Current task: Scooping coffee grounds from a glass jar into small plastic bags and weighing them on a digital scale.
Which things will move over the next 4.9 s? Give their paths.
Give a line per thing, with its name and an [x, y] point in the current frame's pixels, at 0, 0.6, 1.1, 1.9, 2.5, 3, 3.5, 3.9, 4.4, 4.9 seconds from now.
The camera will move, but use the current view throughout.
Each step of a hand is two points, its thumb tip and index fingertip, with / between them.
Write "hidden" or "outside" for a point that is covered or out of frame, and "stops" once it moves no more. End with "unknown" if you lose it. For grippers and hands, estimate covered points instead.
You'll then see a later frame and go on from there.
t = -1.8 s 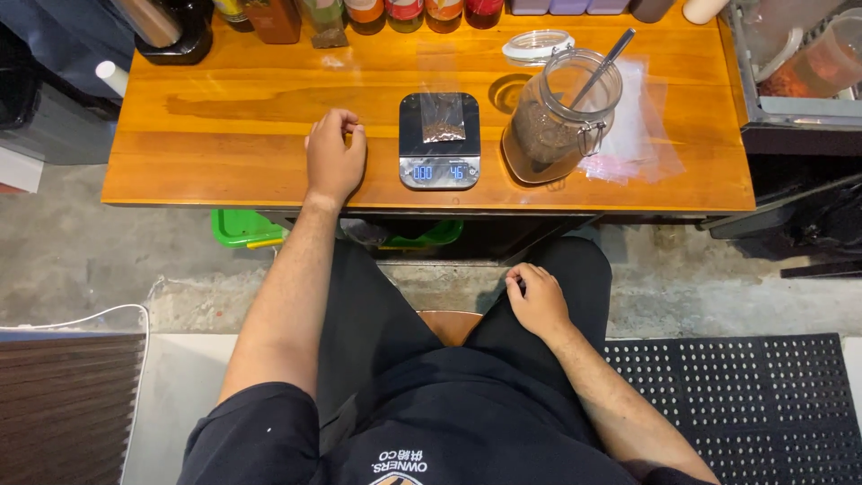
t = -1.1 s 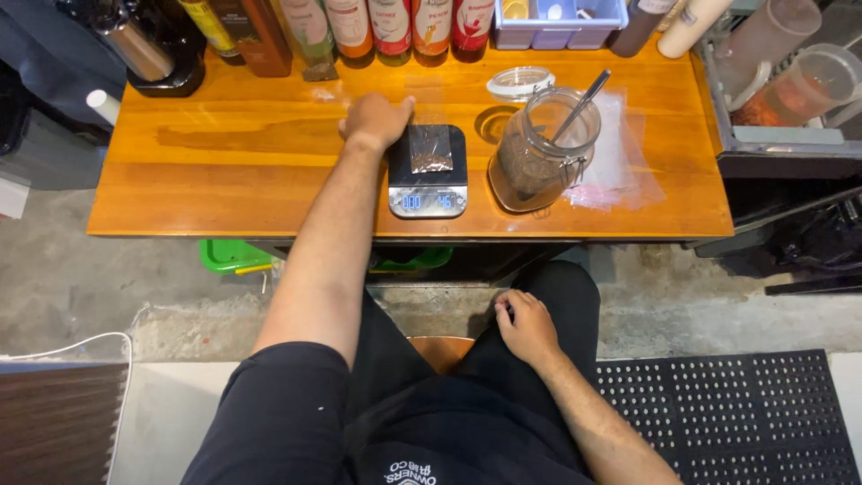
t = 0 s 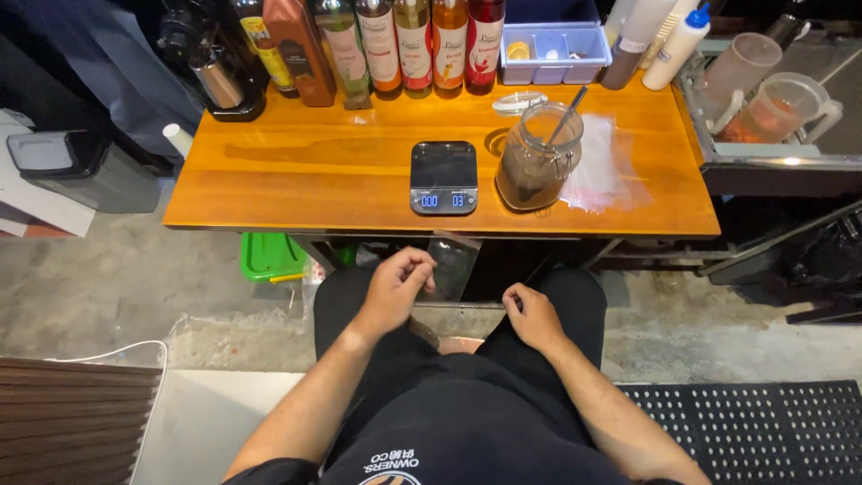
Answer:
small clear plastic bag with coffee grounds: [444, 276] [432, 304] [455, 307] [461, 300] [462, 302] [458, 289] [459, 301] [454, 305] [467, 278] [475, 249]
left hand: [428, 264]/[435, 266] [412, 294]/[419, 298] [443, 302]/[452, 306] [449, 293]/[451, 304] [463, 298]/[463, 297] [454, 285]/[459, 290] [458, 285]/[467, 284] [447, 291]/[491, 301] [480, 276]/[497, 270] [491, 241]/[504, 239]
right hand: [505, 299]/[505, 301] [510, 303]/[506, 306] [474, 301]/[466, 314] [476, 304]/[478, 305] [471, 296]/[470, 296] [471, 283]/[474, 277] [468, 288]/[469, 294] [468, 289]/[465, 298] [490, 265]/[487, 263] [584, 99]/[591, 84]

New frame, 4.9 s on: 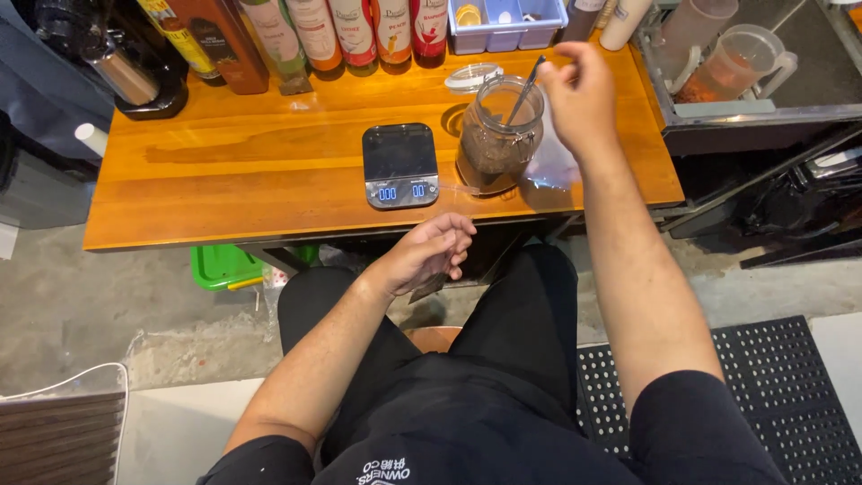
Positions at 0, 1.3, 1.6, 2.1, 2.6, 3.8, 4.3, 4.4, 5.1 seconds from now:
small clear plastic bag with coffee grounds: [442, 245] [448, 190] [451, 204] [432, 218] [427, 219] [357, 122] [361, 130] stops
long metal spoon: [524, 92] [587, 68] [569, 78] [511, 118] [501, 117] [536, 99] stops
left hand: [458, 237]/[472, 232] [460, 182]/[475, 180] [464, 191]/[481, 187] [451, 194]/[471, 192] [444, 180]/[469, 187] [336, 114]/[335, 114] [308, 157]/[307, 175] [307, 158]/[306, 175] [321, 128]/[336, 149]
right hand: [545, 71]/[551, 52] [654, 36]/[630, 43] [625, 42]/[607, 49] [553, 70]/[537, 88] [544, 54]/[531, 75] [554, 215]/[553, 210] [510, 264]/[508, 266] [504, 267]/[503, 270] [502, 269]/[501, 278]

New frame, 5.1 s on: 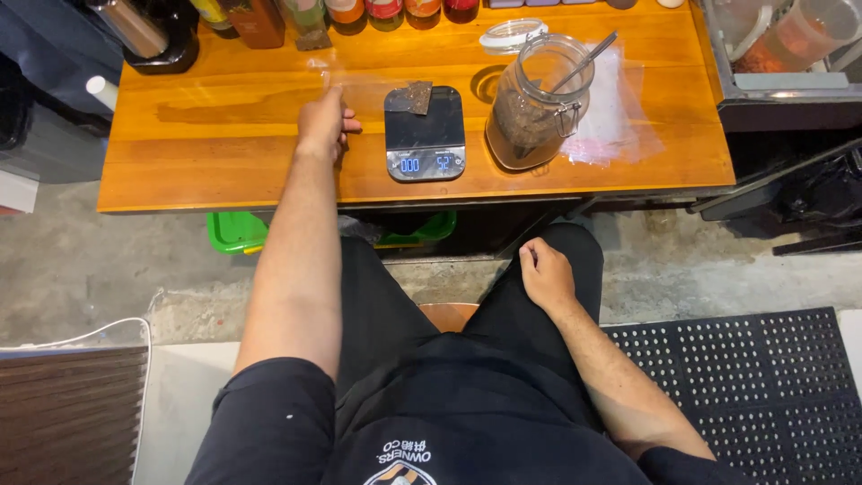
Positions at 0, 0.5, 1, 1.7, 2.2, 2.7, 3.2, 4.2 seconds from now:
small clear plastic bag with coffee grounds: [384, 96] [385, 74] [426, 99] [448, 131] [462, 143] [468, 154] [463, 163] [424, 61]
long metal spoon: [583, 63] [583, 63] [583, 63] [583, 70] [627, 50] [606, 52] [578, 67] [634, 38]
left hand: [338, 90]/[354, 114] [359, 53]/[364, 61] [432, 100]/[404, 102] [440, 97]/[424, 110] [460, 99]/[462, 110] [484, 117]/[491, 122] [475, 117]/[486, 126] [423, 49]/[423, 63]
right hand: [524, 250]/[522, 258] [526, 250]/[522, 258] [602, 58]/[617, 40] [633, 25]/[608, 47] [731, 5]/[697, 28] outside/[679, 18] outside/[639, 34] outside/[687, 13]

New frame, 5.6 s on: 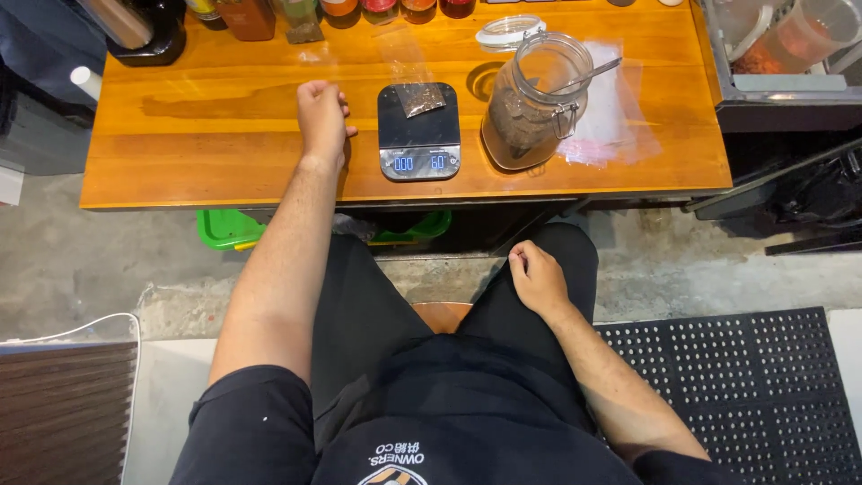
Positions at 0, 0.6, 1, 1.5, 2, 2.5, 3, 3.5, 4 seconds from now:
small clear plastic bag with coffee grounds: [414, 78] [413, 79] [316, 46] [295, 21] [296, 16] stops
empty small clear plastic bag: hidden hidden hidden hidden hidden [632, 121] [677, 101] [653, 123] [663, 114]
left hand: [334, 93]/[330, 85] [393, 68]/[395, 72] [306, 31]/[310, 27] [282, 26]/[281, 20] [284, 28]/[269, 20] [285, 63]/[263, 49] [280, 123]/[268, 116] [297, 189]/[290, 185] [313, 201]/[309, 198]
right hand: [514, 256]/[512, 259] [515, 257]/[514, 264] [512, 257]/[512, 265] [513, 256]/[512, 264] [520, 252]/[517, 255] [636, 142]/[665, 133] [706, 148]/[701, 141] [671, 150]/[681, 139] [712, 146]/[708, 139]

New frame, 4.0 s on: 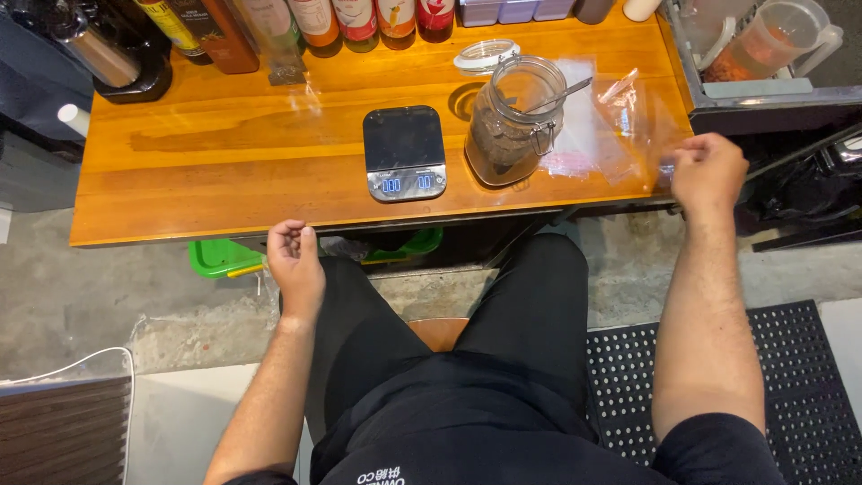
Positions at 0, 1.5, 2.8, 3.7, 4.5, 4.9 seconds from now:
empty small clear plastic bag: [638, 127] [433, 317] [437, 327] [441, 328] [441, 331] [440, 323]
left hand: [305, 229]/[301, 226] [422, 285]/[435, 279] [453, 318]/[434, 330] [445, 313]/[430, 326] [449, 322]/[438, 315] [439, 310]/[437, 307]
right hand: [687, 155]/[683, 149] [449, 336]/[447, 325] [453, 306]/[448, 315] [454, 325]/[460, 310] [452, 321]/[451, 320] [453, 316]/[446, 301]

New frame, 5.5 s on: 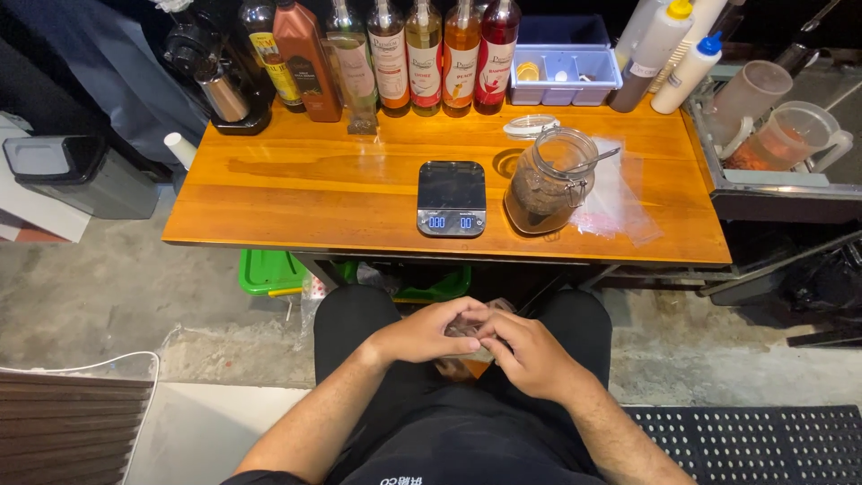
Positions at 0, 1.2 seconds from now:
empty small clear plastic bag: [470, 339] [474, 300]
left hand: [481, 343]/[492, 321] [432, 302]/[441, 305]
right hand: [484, 339]/[478, 344] [529, 308]/[510, 305]

